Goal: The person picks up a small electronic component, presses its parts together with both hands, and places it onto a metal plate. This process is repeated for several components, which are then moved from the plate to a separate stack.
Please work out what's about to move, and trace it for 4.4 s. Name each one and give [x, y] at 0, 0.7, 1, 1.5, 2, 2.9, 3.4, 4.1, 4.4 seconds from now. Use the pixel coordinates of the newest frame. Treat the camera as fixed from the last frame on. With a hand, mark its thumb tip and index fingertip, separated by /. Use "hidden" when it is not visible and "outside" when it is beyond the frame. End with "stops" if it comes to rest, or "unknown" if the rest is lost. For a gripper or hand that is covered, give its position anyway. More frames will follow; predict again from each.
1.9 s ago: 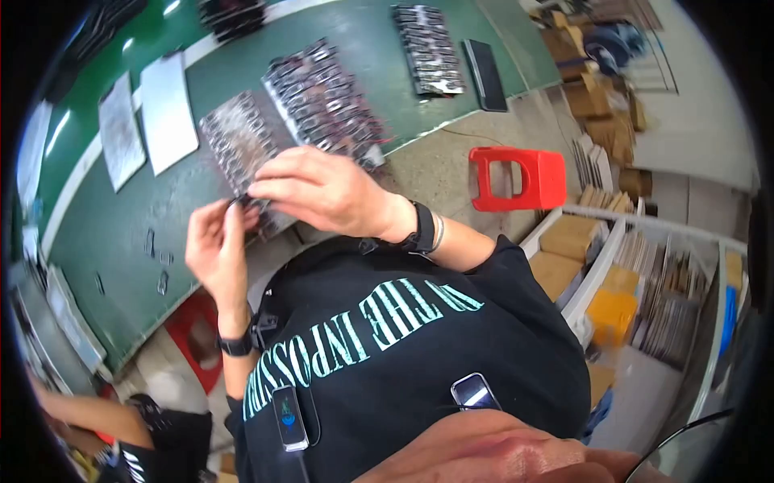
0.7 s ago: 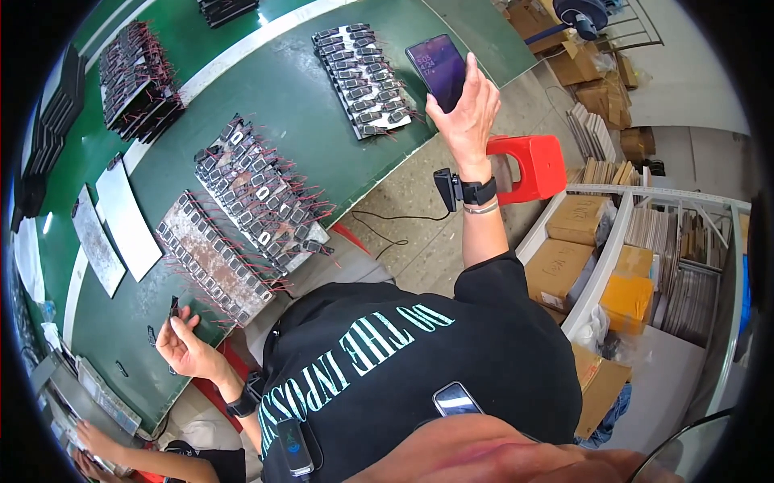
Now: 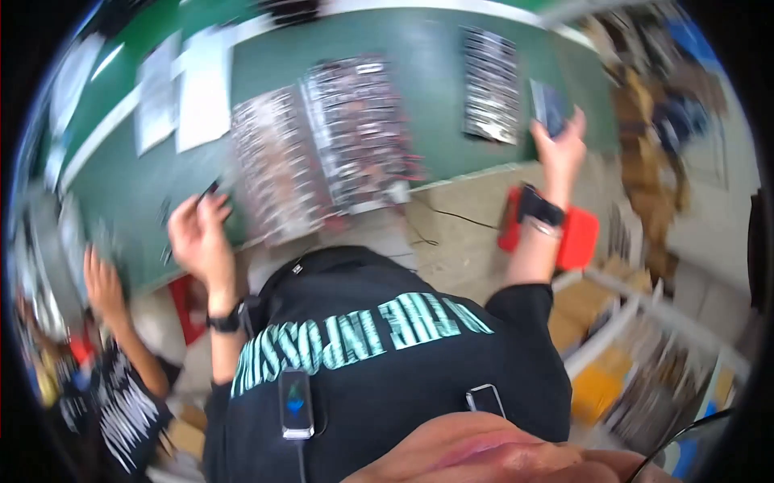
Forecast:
small black plastic housing: [209, 191] [265, 198] [269, 203] [280, 202] [198, 100] hidden hidden hidden hidden
mini speaker with red wires: hidden hidden hidden hidden hidden hidden [296, 80] [317, 66] [316, 62]
left hand: [205, 202]/[197, 197] [258, 208]/[236, 181] [264, 213]/[247, 189] [274, 208]/[269, 202] [183, 107]/[182, 98] [210, 24]/[209, 28] [134, 227]/[136, 219] [164, 224]/[158, 219] [189, 235]/[179, 229]
right hand: [537, 122]/[577, 112] [283, 202]/[268, 173] [281, 206]/[269, 191] [299, 204]/[289, 195] [327, 186]/[312, 161] [352, 131]/[338, 116] [292, 84]/[288, 72] [319, 72]/[321, 64] [318, 70]/[324, 64]

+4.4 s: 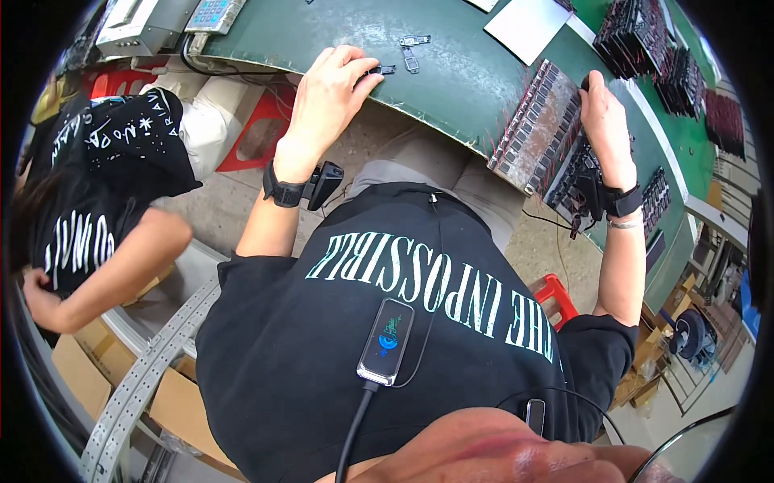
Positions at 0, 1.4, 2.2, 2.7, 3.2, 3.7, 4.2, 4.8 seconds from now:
small black plastic housing: [382, 70] [524, 126] [522, 132] [524, 130] [524, 133] [527, 131] [522, 141] [527, 140]
mini speaker with red wires: [585, 83] [536, 135] [515, 132] [517, 130] [517, 133] [519, 131] [514, 141] [508, 140]
left hand: [377, 77]/[372, 63] [502, 132]/[510, 111] [501, 131]/[503, 120] [503, 128]/[505, 120] [503, 129]/[507, 124] [505, 128]/[508, 123] [503, 137]/[505, 132] [499, 124]/[496, 123]
right hand: [581, 89]/[589, 91] [548, 144]/[544, 123] [523, 144]/[527, 129] [525, 143]/[529, 132] [523, 143]/[523, 135] [527, 140]/[526, 133] [522, 144]/[524, 133] [530, 146]/[524, 133]

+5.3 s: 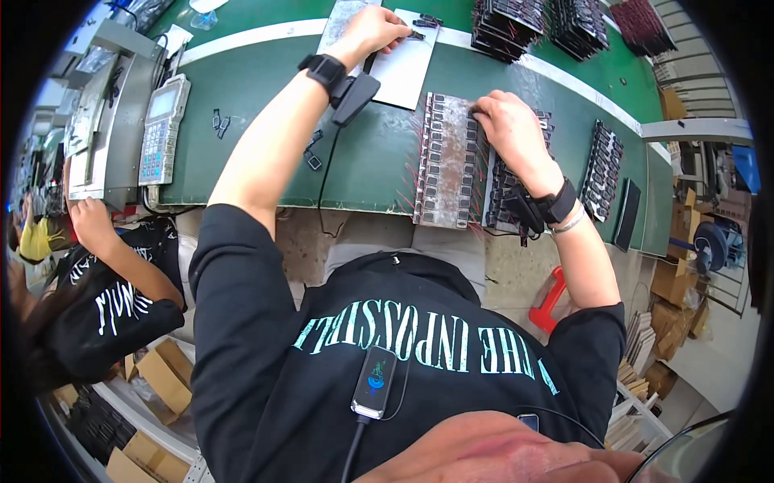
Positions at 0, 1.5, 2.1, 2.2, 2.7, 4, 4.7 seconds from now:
small black plastic housing: [314, 138] [426, 154] [430, 170] [428, 166] [423, 167] [401, 50] hidden
mini speaker with red wires: [474, 110] [429, 154] [436, 164] [431, 165] [424, 167] [401, 50] hidden
mini speaker with red wires: hidden hidden hidden hidden hidden [471, 124] [492, 131]
left hand: [408, 28]/[402, 34] [420, 165]/[422, 148] [415, 175]/[421, 160] [415, 173]/[423, 157] [414, 172]/[418, 155] [386, 47]/[389, 51] [320, 77]/[319, 69]
right hand: [480, 116]/[479, 108] [437, 157]/[434, 143] [446, 162]/[442, 151] [442, 165]/[437, 154] [436, 174]/[436, 161] [477, 126]/[476, 114] [488, 144]/[488, 129]

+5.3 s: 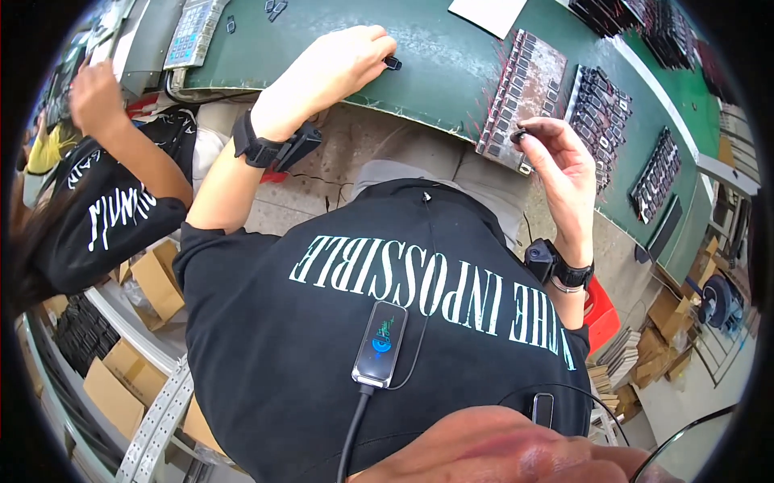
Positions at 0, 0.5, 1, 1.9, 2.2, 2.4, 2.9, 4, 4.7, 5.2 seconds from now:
small black plastic housing: [392, 63] [489, 82] [513, 102] [506, 103] outside outside hidden outside stops
small black plastic housing: [270, 5] [270, 5] [270, 5] [270, 5] [270, 5] [270, 5] [270, 5] hidden hidden [465, 36]
small black plastic housing: [278, 10] [278, 10] [278, 10] [278, 10] [278, 10] [278, 10] [278, 10] hidden [359, 11] [360, 5]
mini speaker with red wires: [519, 136] [514, 110] [516, 102] [509, 104] outside outside hidden hidden hidden hidden
mini speaker with red wires: hidden hidden hidden hidden [555, 85] [553, 83] [552, 82] [567, 75] [559, 128] [546, 111]
left hand: [383, 64]/[387, 53] [480, 72]/[489, 60] [505, 96]/[512, 89] [496, 88]/[503, 83] outside outside outside outside [357, 24]/[357, 11] [454, 32]/[461, 21]
right hand: [524, 143]/[522, 123] [522, 124]/[523, 105] [527, 110]/[526, 99] [525, 114]/[524, 99] [558, 89]/[562, 83] [555, 93]/[559, 88] [552, 91]/[561, 86] [567, 84]/[571, 72] [564, 136]/[557, 119] [556, 119]/[545, 106]

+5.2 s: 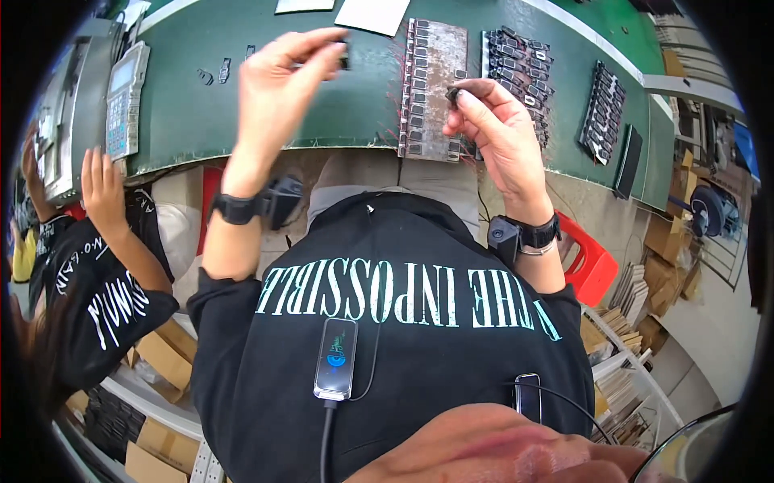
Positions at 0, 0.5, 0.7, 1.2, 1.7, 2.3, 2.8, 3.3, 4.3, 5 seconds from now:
small black plastic housing: [345, 54] [431, 81] [427, 83] [430, 91] [425, 91] outside outside hidden hidden hidden
small black plastic housing: [250, 52] [250, 52] [250, 52] [250, 52] [250, 52] [250, 52] hidden hidden [423, 94] [417, 103]
mini speaker with red wires: [453, 94] [434, 80] [431, 83] [432, 91] [426, 91] outside outside hidden hidden hidden
mini speaker with red wires: hidden hidden hidden hidden hidden [466, 72] [471, 67] [480, 82] [431, 96] [421, 102]
left hand: [339, 52]/[344, 38] [417, 83]/[424, 69] [416, 83]/[422, 73] [418, 89]/[424, 79] [417, 92]/[422, 83] outside outside outside [409, 94]/[416, 79] [411, 109]/[418, 87]
right hand: [465, 100]/[452, 89] [446, 88]/[447, 75] [443, 92]/[443, 77] [444, 92]/[440, 80] [433, 96]/[432, 81] [474, 77]/[472, 59] [470, 78]/[478, 70] [484, 96]/[483, 84] [438, 101]/[433, 88] [434, 105]/[432, 94]

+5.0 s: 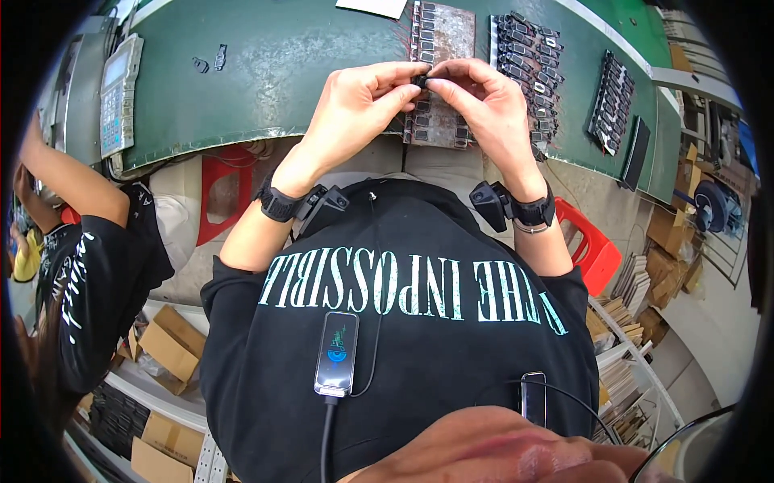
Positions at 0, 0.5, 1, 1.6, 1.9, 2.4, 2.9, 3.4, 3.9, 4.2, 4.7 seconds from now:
small black plastic housing: [420, 81] [423, 84] [423, 81] [428, 84] [427, 75] outside outside hidden hidden hidden hidden
small black plastic housing: [220, 57] [220, 57] [220, 57] [220, 57] [220, 57] [220, 57] [220, 57] [212, 65] [409, 53] [430, 63] [425, 70]
mini speaker with red wires: [423, 81] [426, 84] [426, 81] [430, 83] [428, 75] outside hidden hidden hidden hidden hidden
mini speaker with red wires: hidden hidden hidden hidden hidden [461, 73] [468, 71] [463, 64] [454, 66] [438, 64] [428, 70]
left hand: [412, 88]/[420, 66] [413, 88]/[420, 71] [414, 82]/[423, 70] [416, 85]/[421, 75] [408, 69]/[413, 58] outside outside [225, 64]/[210, 65] [400, 64]/[395, 41] [421, 75]/[422, 50] [420, 82]/[422, 56]
right hand: [437, 84]/[434, 72] [437, 86]/[433, 73] [437, 85]/[432, 71] [432, 88]/[432, 73] [438, 89]/[437, 67] [468, 80]/[466, 64] [472, 77]/[470, 64] [468, 72]/[475, 61] [467, 73]/[460, 55] [451, 73]/[446, 56] [444, 73]/[441, 60]

